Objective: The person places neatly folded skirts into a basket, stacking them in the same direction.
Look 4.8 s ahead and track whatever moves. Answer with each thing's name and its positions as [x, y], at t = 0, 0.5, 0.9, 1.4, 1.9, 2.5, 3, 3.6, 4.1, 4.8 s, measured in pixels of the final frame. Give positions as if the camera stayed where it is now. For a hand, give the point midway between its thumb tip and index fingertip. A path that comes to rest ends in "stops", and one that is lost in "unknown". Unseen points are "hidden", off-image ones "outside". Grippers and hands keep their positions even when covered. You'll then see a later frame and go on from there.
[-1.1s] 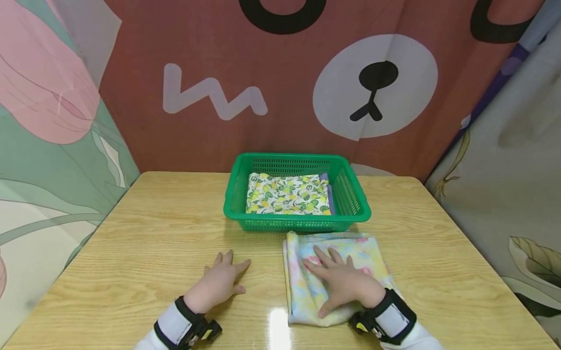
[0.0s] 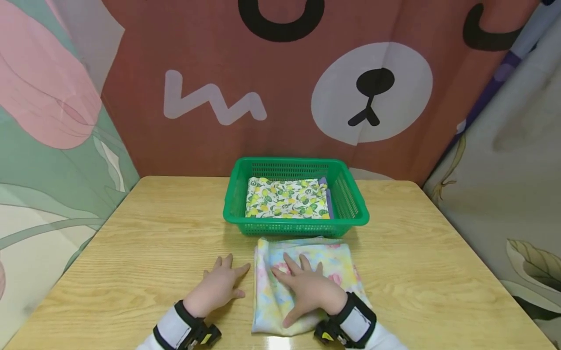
folded pastel floral skirt: hidden [306, 283] [306, 283] [306, 283] [306, 283] [308, 283] [307, 282] [307, 283] [310, 272] [307, 189]
left hand: [249, 281] [249, 281] [249, 281] [258, 265] [267, 269] [278, 269] [275, 262] [273, 260] [268, 248] [258, 188]

